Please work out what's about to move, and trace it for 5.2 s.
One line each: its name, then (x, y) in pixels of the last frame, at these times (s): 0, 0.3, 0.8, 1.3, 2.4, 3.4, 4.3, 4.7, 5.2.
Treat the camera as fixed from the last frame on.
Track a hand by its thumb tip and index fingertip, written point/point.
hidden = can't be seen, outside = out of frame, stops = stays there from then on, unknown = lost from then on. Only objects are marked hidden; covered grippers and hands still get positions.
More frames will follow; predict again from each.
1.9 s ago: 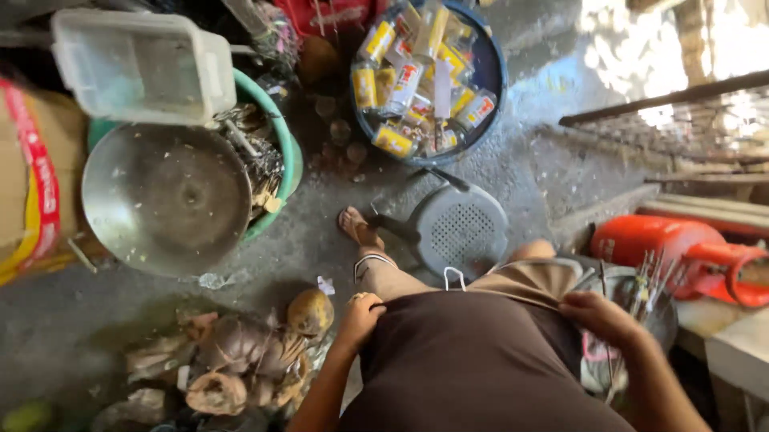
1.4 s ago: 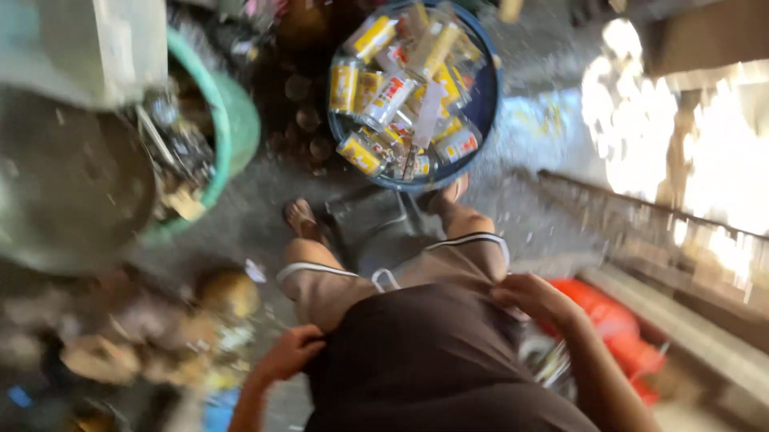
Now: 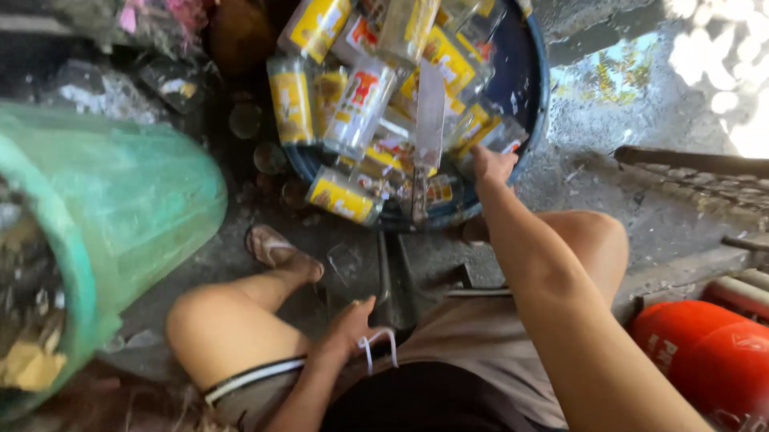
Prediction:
kitchen knife: (427, 138) (427, 138) (427, 138) (427, 138) (431, 143) (402, 215) (411, 208) (422, 207) (424, 199)
glass jar with peeling yellow label: (495, 142) (492, 143) (502, 142) (514, 169) (359, 232) (369, 235) (374, 235) stops
left hand: (392, 334)/(375, 304) (388, 329)/(366, 295) (384, 329)/(369, 297) (396, 293)/(382, 290) (371, 240)/(324, 206) (383, 235)/(343, 204) (384, 238)/(347, 202) stops
right hand: (473, 145)/(502, 156) (469, 143)/(501, 149) (472, 144)/(500, 153) (475, 163)/(492, 149) (401, 192)/(431, 166) (414, 253)/(412, 227) (422, 242)/(419, 216) (435, 232)/(436, 208) (432, 233)/(433, 207)

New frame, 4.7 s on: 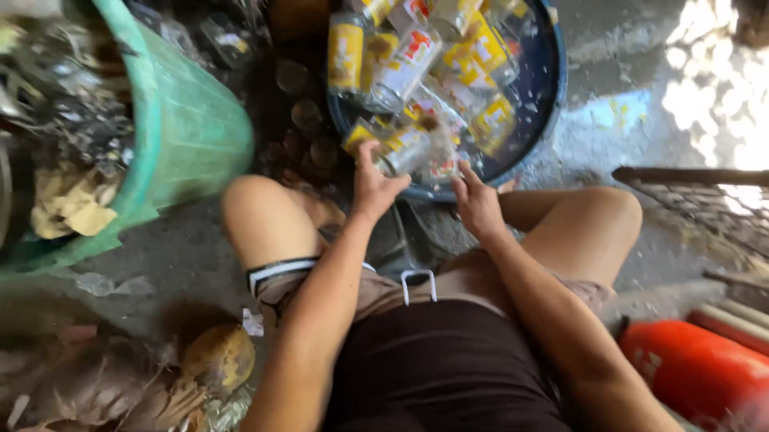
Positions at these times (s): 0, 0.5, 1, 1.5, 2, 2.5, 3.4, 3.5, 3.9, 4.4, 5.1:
kitchen knife: (447, 154) (450, 148) (432, 163) (418, 168) (398, 159) (402, 154) (397, 168) (434, 161) (410, 162) (417, 156) (439, 152)
left hand: (407, 176)/(378, 142) (413, 172)/(383, 139) (407, 175)/(376, 144) (403, 180)/(386, 144) (401, 172)/(386, 143) (401, 181)/(393, 148) (404, 175)/(384, 146) (405, 179)/(384, 145) (412, 170)/(388, 152) (384, 147)/(394, 167) (393, 152)/(397, 168)
right hand: (455, 178)/(458, 160) (452, 181)/(455, 160) (435, 196)/(440, 197) (431, 196)/(432, 194) (420, 198)/(416, 176) (421, 192)/(418, 170) (416, 205)/(417, 185) (442, 193)/(443, 188) (431, 201)/(431, 178) (435, 192)/(437, 174) (450, 182)/(452, 181)

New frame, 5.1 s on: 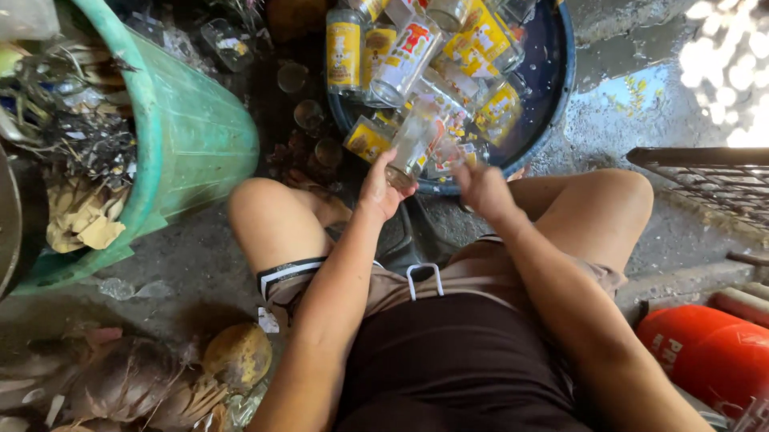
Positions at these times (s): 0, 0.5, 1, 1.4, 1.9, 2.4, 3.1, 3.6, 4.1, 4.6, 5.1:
kitchen knife: (443, 144) (443, 137) (437, 141) (444, 132) (431, 153) (419, 149) (441, 142) (408, 166) (392, 169) (425, 158) (436, 152)
left hand: (397, 147)/(402, 162) (392, 144)/(400, 161) (390, 144)/(400, 162) (389, 145)/(403, 166) (392, 149)/(401, 167) (398, 150)/(405, 164) (399, 151)/(404, 166) (387, 149)/(398, 165) (378, 149)/(397, 160) (384, 149)/(398, 165) (389, 151)/(395, 164)
right hand: (455, 175)/(458, 174) (449, 165)/(449, 142) (446, 171)/(448, 152) (448, 160)/(449, 139) (443, 176)/(444, 163) (440, 188)/(441, 166) (443, 162)/(445, 143) (430, 192)/(428, 177) (421, 204)/(419, 180) (440, 191)/(443, 185) (437, 178)/(442, 172)

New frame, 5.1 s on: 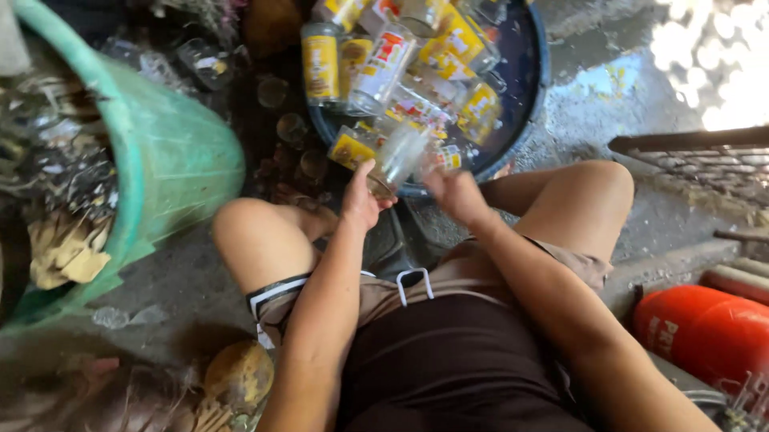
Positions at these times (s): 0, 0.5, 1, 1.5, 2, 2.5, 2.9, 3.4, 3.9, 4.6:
kitchen knife: (421, 156) (511, 85) (616, 40) (615, 43) (615, 43) (613, 41) (610, 40) (608, 42) (615, 39) hidden
glass jar with peeling yellow label: (398, 160) (434, 163) (484, 126) (498, 123) (501, 119) (503, 122) (500, 124) (496, 126) (489, 132) (412, 139)
left hand: (375, 158)/(383, 171) (425, 174)/(417, 176) (485, 154)/(456, 132) (500, 159)/(479, 118) (506, 144)/(471, 110) (504, 154)/(476, 114) (503, 153)/(477, 120) (499, 166)/(475, 120) (496, 174)/(475, 132) (401, 151)/(367, 139)
right hand: (424, 182)/(428, 175) (510, 131)/(520, 117) (604, 65)/(614, 52) (607, 62)/(617, 46) (606, 57)/(615, 43) (603, 56)/(614, 41) (601, 54)/(610, 41) (598, 55)/(605, 41) (607, 49)/(615, 35) (503, 115)/(500, 123)

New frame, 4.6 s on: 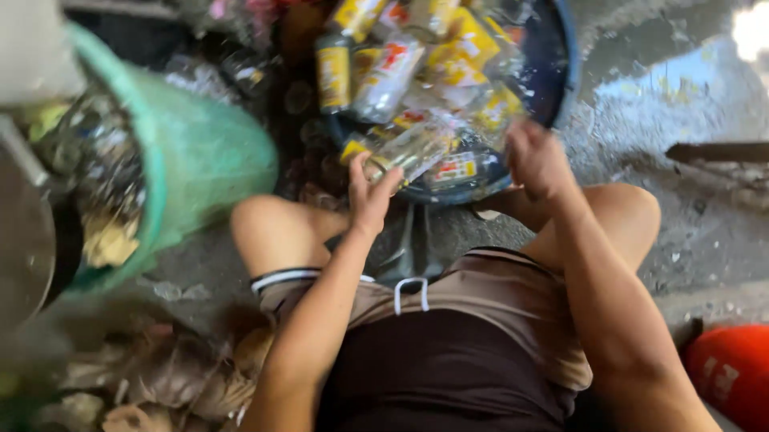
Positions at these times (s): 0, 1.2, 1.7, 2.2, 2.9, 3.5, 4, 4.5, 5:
kitchen knife: hidden (429, 140) (435, 151) (406, 165) (395, 163) (400, 170) (393, 173) (422, 153) (431, 151)
glass jar with peeling yellow label: (411, 152) (375, 161) (382, 164) (382, 162) (380, 158) (391, 160) (387, 160) (390, 166) (394, 167)
left hand: (398, 165)/(369, 152) (390, 187)/(364, 157) (394, 190)/(367, 160) (399, 190)/(373, 167) (394, 186)/(377, 173) (400, 182)/(386, 181) (397, 182)/(384, 183) (409, 191)/(381, 172) (406, 197)/(381, 173)
right hand: (501, 131)/(502, 137) (432, 165)/(439, 150) (445, 185)/(437, 172) (421, 202)/(418, 182) (412, 193)/(416, 171) (417, 203)/(410, 179) (417, 201)/(415, 185) (425, 182)/(427, 160) (429, 178)/(437, 157)

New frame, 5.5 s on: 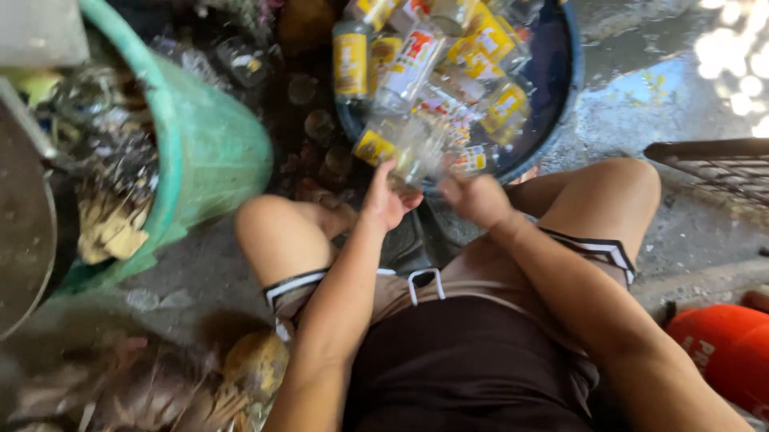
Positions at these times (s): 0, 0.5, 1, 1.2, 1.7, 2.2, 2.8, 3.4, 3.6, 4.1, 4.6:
kitchen knife: (429, 156) (495, 103) (647, 40) (657, 31) (657, 26) (647, 17) (652, 1) outside outside outside outside
glass jar with peeling yellow label: (416, 152) (457, 151) (571, 111) (584, 98) (591, 96) (586, 95) (584, 86) (683, 12) (683, 12) (683, 12) hidden
glass jar with yellow label: (453, 12) (453, 12) (453, 12) (453, 12) (453, 12) (453, 12) (453, 12) outside outside (541, 56) (542, 56)
left hand: (395, 155)/(405, 176) (412, 173)/(408, 179) (519, 159)/(485, 139) (524, 152)/(492, 132) (534, 161)/(501, 129) (541, 155)/(501, 127) (539, 148)/(503, 125) (489, 1)/outside (490, 5)/outside (572, 67)/(533, 61) (571, 70)/(522, 53)
right hand: (443, 189)/(449, 180) (494, 132)/(498, 129) (639, 48)/(626, 50) (649, 38)/(658, 16) (652, 32)/(651, 14) (641, 34)/(647, 21) (643, 30)/(646, 17) (641, 31)/(646, 21) (641, 31)/(645, 22) (671, 27)/(676, 20) (668, 26)/(673, 18)

